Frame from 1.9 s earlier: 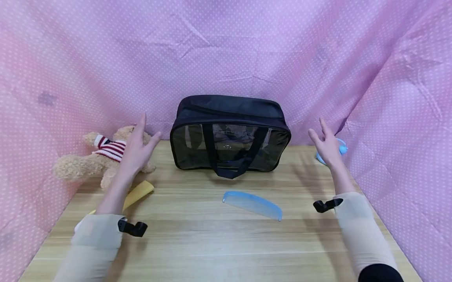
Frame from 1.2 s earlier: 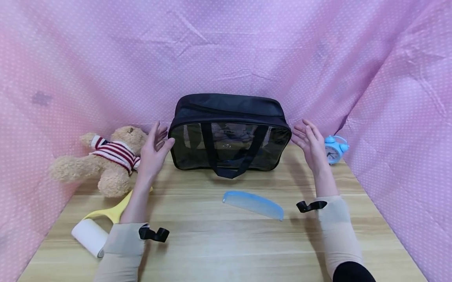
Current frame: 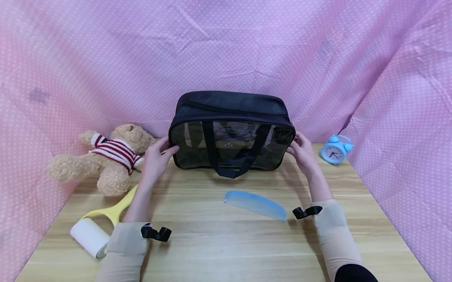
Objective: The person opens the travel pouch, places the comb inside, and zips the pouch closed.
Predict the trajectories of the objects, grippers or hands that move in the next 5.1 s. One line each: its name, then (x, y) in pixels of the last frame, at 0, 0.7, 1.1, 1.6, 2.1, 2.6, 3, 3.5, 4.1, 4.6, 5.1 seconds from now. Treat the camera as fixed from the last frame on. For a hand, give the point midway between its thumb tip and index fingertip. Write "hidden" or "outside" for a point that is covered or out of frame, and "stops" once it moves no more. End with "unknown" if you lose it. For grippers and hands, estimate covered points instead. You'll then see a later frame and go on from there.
right hand: (287, 136) (292, 136) (292, 134) (293, 130) (294, 125) (294, 116) (291, 108) (282, 102) (270, 98) (260, 95) (248, 92)

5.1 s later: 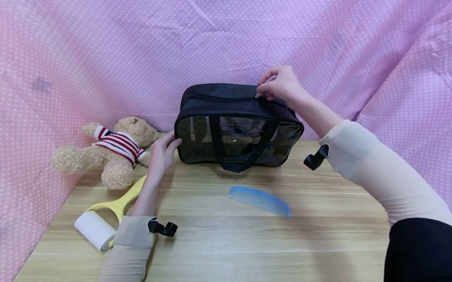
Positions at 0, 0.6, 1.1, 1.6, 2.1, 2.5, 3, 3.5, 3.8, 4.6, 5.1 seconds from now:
right hand: (257, 86) (235, 81) (218, 80) (203, 80) (191, 80) (186, 81) (192, 69) (214, 84) (227, 102) (246, 146) (249, 166)

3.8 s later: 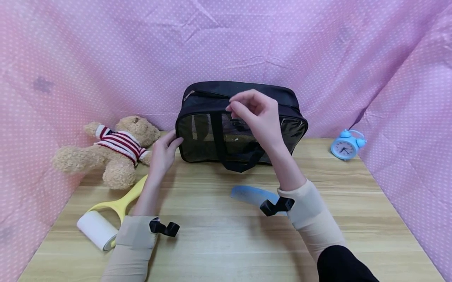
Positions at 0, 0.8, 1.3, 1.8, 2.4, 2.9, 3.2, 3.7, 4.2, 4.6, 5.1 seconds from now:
left hand: (179, 133) (179, 132) (179, 134) (179, 132) (179, 102) (198, 88) (207, 91) (207, 96) (207, 99) (208, 103) (207, 103)
right hand: (230, 102) (249, 147) (252, 167) (256, 176) (256, 189) (256, 198) (257, 201) stops

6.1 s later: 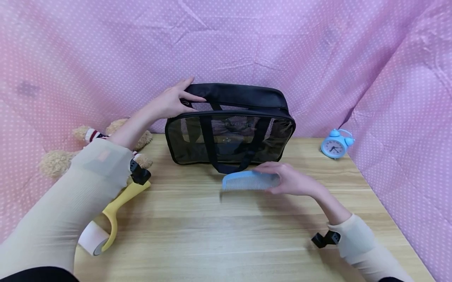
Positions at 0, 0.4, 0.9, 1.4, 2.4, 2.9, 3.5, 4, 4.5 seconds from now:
light blue comb: (256, 181) (262, 169) (268, 150) (273, 115) (247, 89) (240, 97) (232, 103) (224, 146) (224, 146)
right hand: (258, 182) (265, 171) (275, 150) (280, 115) (250, 85) (240, 93) (234, 98) stops

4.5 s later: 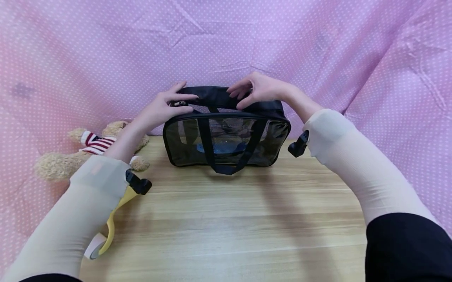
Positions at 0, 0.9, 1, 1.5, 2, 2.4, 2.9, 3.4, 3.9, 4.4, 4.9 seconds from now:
left hand: (191, 101) (163, 112) (163, 116) (166, 127) (166, 130) stops
right hand: (230, 98) (215, 79) (210, 79) (184, 87) (165, 100) (166, 103) (167, 98) (180, 91) (189, 99) (194, 103) (205, 101)

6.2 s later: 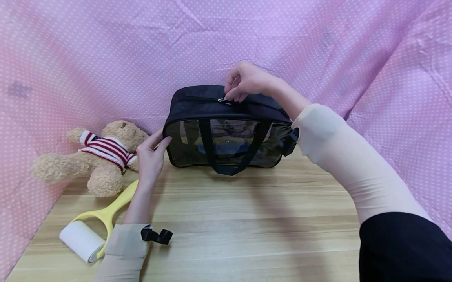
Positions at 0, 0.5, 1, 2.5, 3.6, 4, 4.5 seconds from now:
right hand: (225, 94) (235, 93) (243, 92) (284, 103) (295, 115) (296, 122) (295, 132)

